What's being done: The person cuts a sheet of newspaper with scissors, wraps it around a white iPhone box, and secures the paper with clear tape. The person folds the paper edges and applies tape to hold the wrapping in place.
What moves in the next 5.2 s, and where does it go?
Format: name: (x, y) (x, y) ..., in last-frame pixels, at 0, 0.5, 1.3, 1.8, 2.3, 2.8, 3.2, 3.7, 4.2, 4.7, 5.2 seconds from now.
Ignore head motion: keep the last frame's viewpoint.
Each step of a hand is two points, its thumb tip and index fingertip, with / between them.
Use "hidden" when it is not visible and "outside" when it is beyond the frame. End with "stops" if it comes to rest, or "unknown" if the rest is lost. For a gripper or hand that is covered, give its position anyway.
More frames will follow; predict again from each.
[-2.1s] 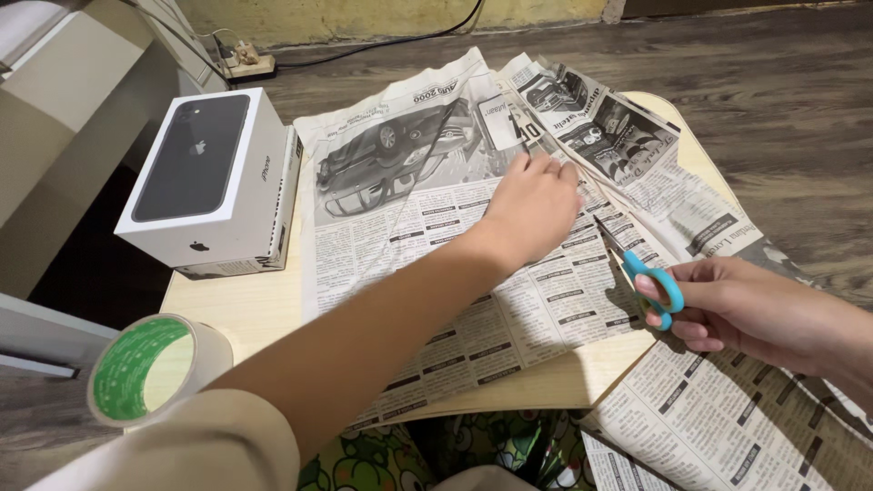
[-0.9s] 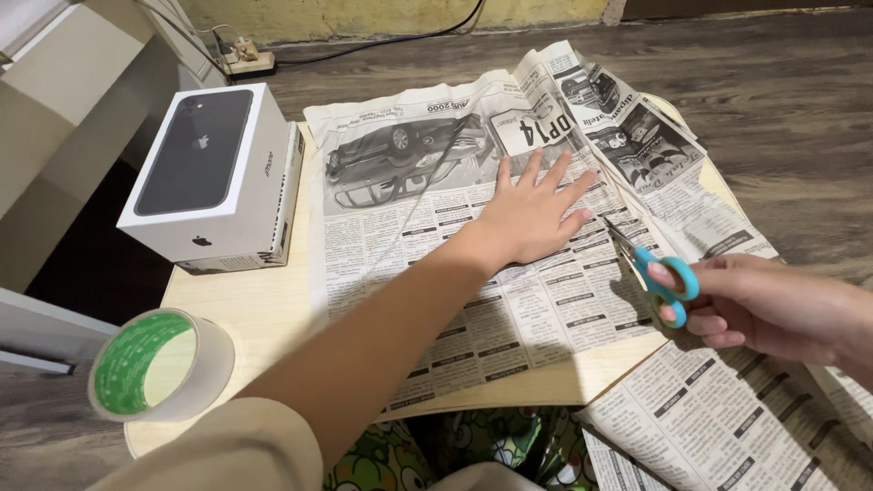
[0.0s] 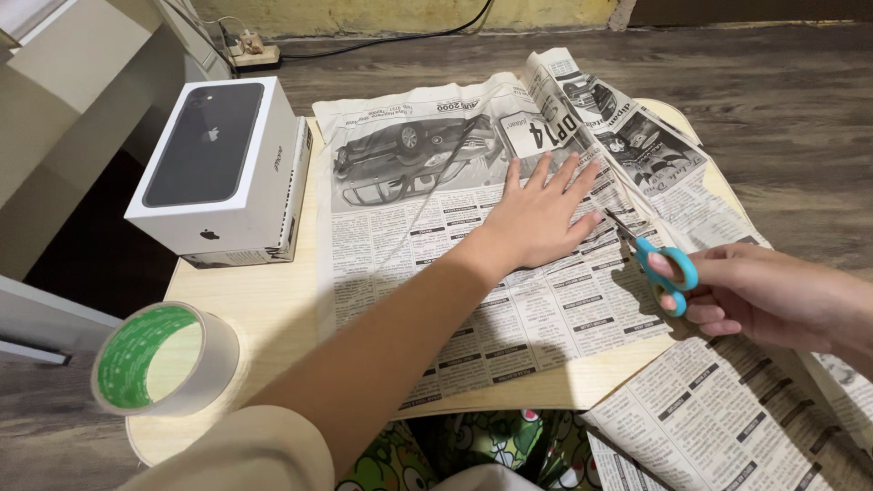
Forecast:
blue-handled scissors: (645, 254) (641, 248) (643, 243) (638, 237) (638, 233) (630, 222) (626, 215) (618, 208) (612, 199) (602, 186) (598, 176)
left hand: (599, 215)/(596, 159) (604, 214)/(590, 150) (593, 203)/(583, 140) (585, 205)/(582, 141) (580, 204)/(578, 137) (576, 206)/(576, 134) (568, 208)/(564, 133) stops
right hand: (654, 256)/(674, 305) (646, 252)/(667, 299) (659, 240)/(673, 287) (652, 233)/(661, 283) (642, 233)/(656, 280) (637, 219)/(651, 266) (635, 205)/(647, 245) (624, 205)/(633, 243) (619, 200)/(625, 234) (609, 179)/(623, 215) (609, 166)/(609, 193)

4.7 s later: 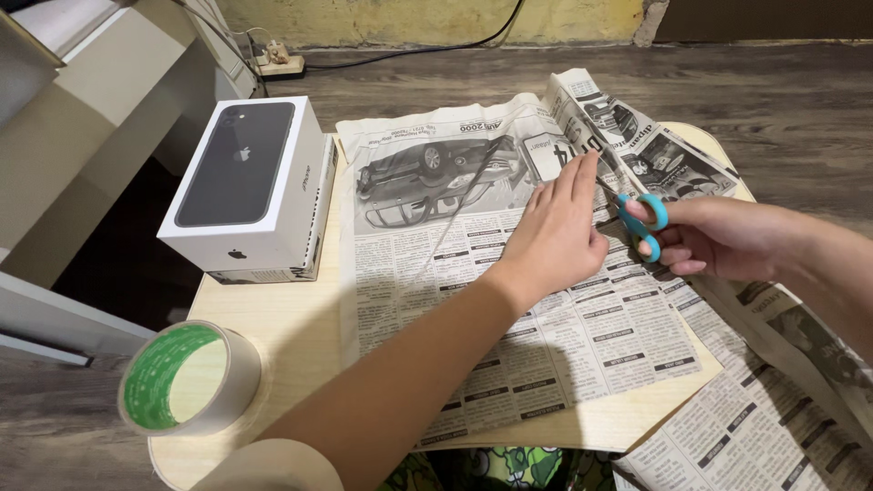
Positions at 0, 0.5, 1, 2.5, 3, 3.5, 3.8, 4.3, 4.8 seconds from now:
blue-handled scissors: (626, 210) (621, 199) (617, 195) (634, 207) (631, 210) (622, 199) (613, 192) (611, 186) (607, 181)
left hand: (591, 233)/(587, 152) (594, 233)/(588, 152) (594, 234)/(590, 153) (566, 164)/(556, 143) (570, 175)/(557, 145) (570, 174)/(556, 138) stops
right hand: (633, 203)/(647, 240) (634, 189)/(632, 217) (628, 191)/(635, 221) (641, 190)/(657, 241) (646, 196)/(662, 245) (631, 186)/(639, 225) (623, 183)/(630, 217) (611, 177)/(632, 213) (607, 176)/(624, 206)

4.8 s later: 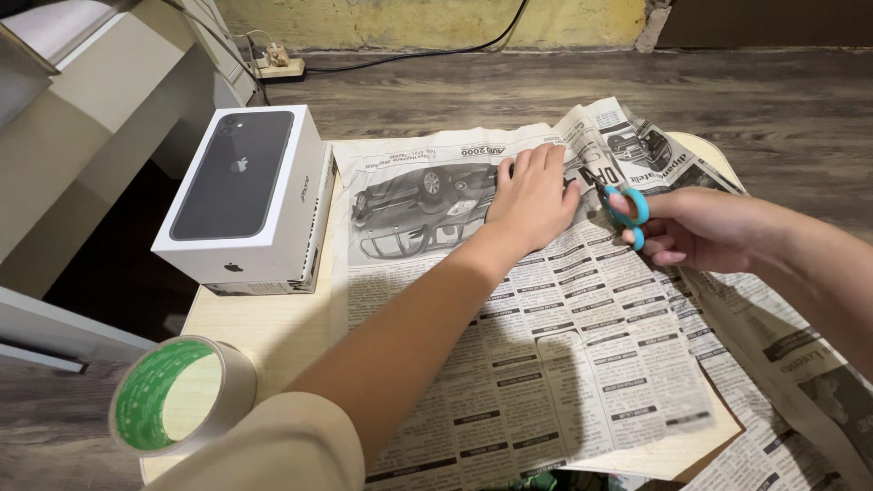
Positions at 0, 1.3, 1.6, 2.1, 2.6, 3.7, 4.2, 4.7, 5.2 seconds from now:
blue-handled scissors: (612, 200) (597, 181) (593, 173) (588, 157) (594, 154) (599, 149) (609, 158) (611, 156) (612, 151)
left hand: (576, 186)/(560, 150) (578, 185)/(560, 145) (578, 185)/(561, 146) (579, 184)/(561, 144) (581, 184)/(562, 144) (576, 176)/(558, 139) (588, 196)/(573, 155) (575, 176)/(560, 147) (561, 119)/(553, 124)
right hand: (613, 196)/(630, 226) (597, 169)/(615, 200) (592, 161)/(612, 192) (589, 142)/(611, 173) (595, 139)/(612, 168) (605, 143)/(619, 166) (615, 143)/(627, 171) stops

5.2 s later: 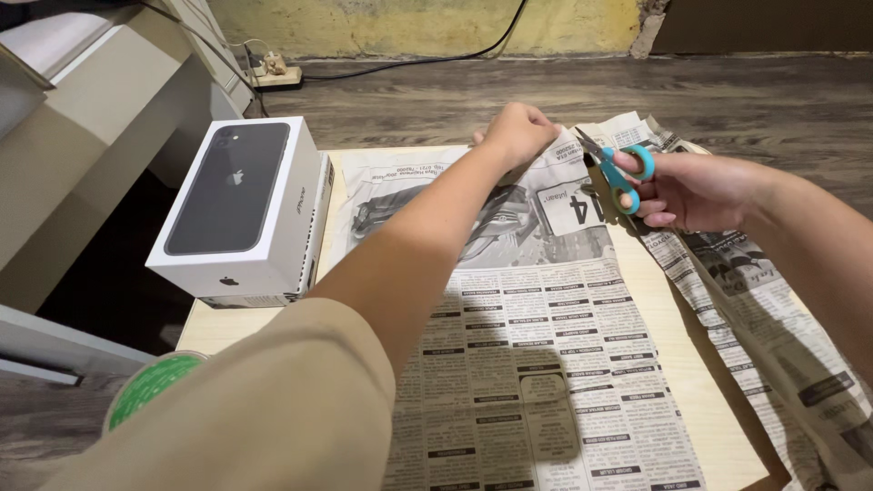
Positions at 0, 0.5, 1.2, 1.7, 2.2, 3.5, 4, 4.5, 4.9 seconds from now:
blue-handled scissors: (610, 166) (599, 159) (657, 154) outside outside hidden hidden outside outside
newspaper sheet with car picture: (483, 303) (482, 307) (486, 307) (486, 309) (472, 319) (475, 311) stops
large creased newspaper section: (771, 314) (771, 314) (771, 314) (771, 314) (771, 314) outside outside outside outside
left hand: (559, 131)/(551, 136) (555, 137)/(571, 124) (545, 131)/(525, 105) (514, 211)/(499, 182) (495, 325)/(465, 274) outside outside outside outside
right hand: (618, 155)/(628, 185) (609, 156)/(616, 183) (641, 151)/(650, 173) (831, 288)/(835, 301) (834, 380)/(848, 399) outside unknown

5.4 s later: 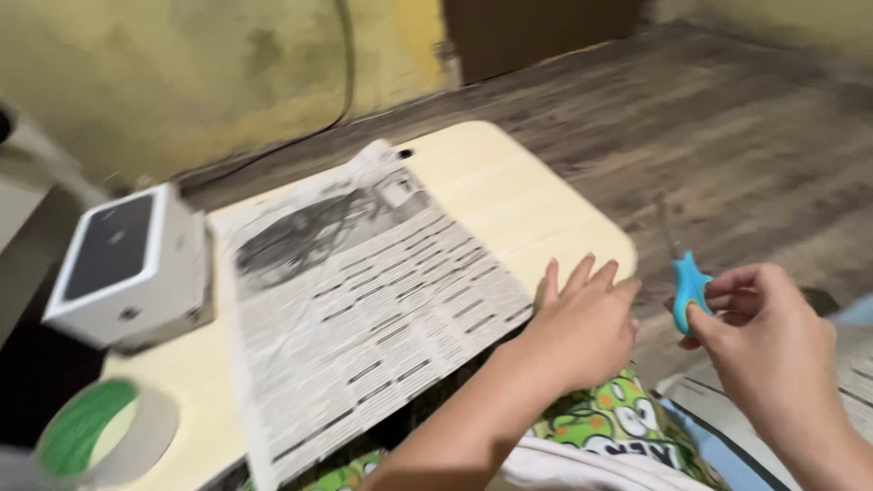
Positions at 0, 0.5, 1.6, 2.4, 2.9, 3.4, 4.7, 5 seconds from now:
blue-handled scissors: (686, 273) (565, 215) (571, 220) (510, 200) stops
newspaper sheet with car picture: (362, 293) (369, 294) (322, 270) (322, 270) (322, 270) (322, 270) (389, 274) (394, 275)
white iPhone box: (123, 266) (123, 266) (123, 266) (131, 243) (320, 221) (377, 226) (406, 213) (404, 216)
left hand: (626, 329)/(630, 284) (412, 333)/(391, 291) (252, 268)/(95, 252) (189, 273)/(63, 287) (344, 261)/(246, 254) (308, 275)/(265, 259) (359, 309)/(352, 293) (312, 274)/(314, 246)
right hand: (689, 304)/(721, 297) (578, 233)/(596, 234) (580, 225)/(592, 233) (497, 229)/(510, 218) (358, 225)/(364, 251) (396, 221)/(399, 242) (421, 209)/(424, 229) (424, 210)/(426, 233)

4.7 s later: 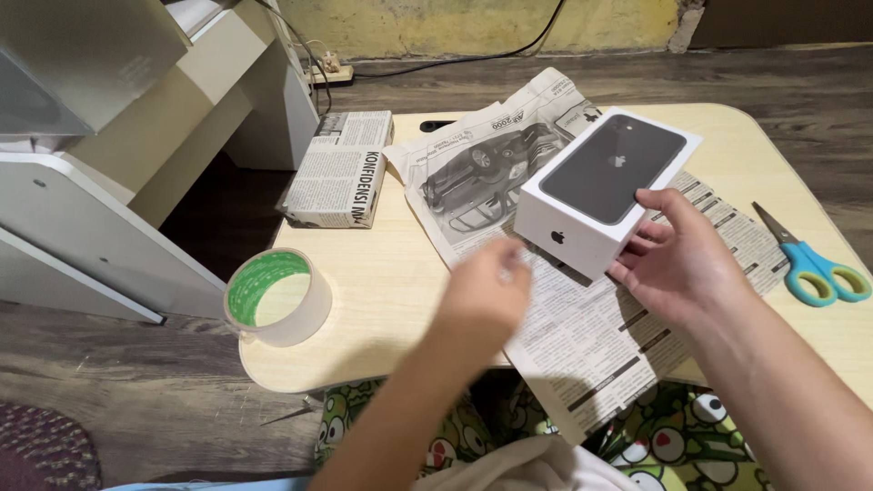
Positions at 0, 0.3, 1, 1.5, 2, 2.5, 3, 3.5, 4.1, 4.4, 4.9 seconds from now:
newspaper sheet with car picture: (580, 252) (575, 253) (538, 229) (547, 224) (549, 225) (549, 225) (561, 224) (568, 232) (604, 235) (594, 237) (581, 241)
white iPhone box: (607, 187) (604, 190) (591, 189) (545, 186) (549, 192) (553, 193) (544, 195) (550, 200) (562, 200) (554, 200) (553, 202)
left hand: (521, 271)/(511, 250) (482, 215)/(491, 185) (548, 287)/(492, 230) (525, 292)/(474, 236) (512, 287)/(472, 236) (505, 283)/(500, 241) (416, 260)/(381, 226) (427, 239)/(423, 214) (507, 171)/(531, 182) (437, 157)/(478, 148) (430, 150)/(483, 142)
right hand: (637, 192)/(617, 212) (641, 194)/(617, 218) (636, 192)/(610, 216) (589, 177)/(570, 205) (591, 185)/(578, 210) (597, 205)/(582, 223) (576, 214)/(591, 210) (551, 227)/(568, 177) (553, 232)/(577, 182) (553, 232)/(580, 184) (552, 219)/(583, 177)

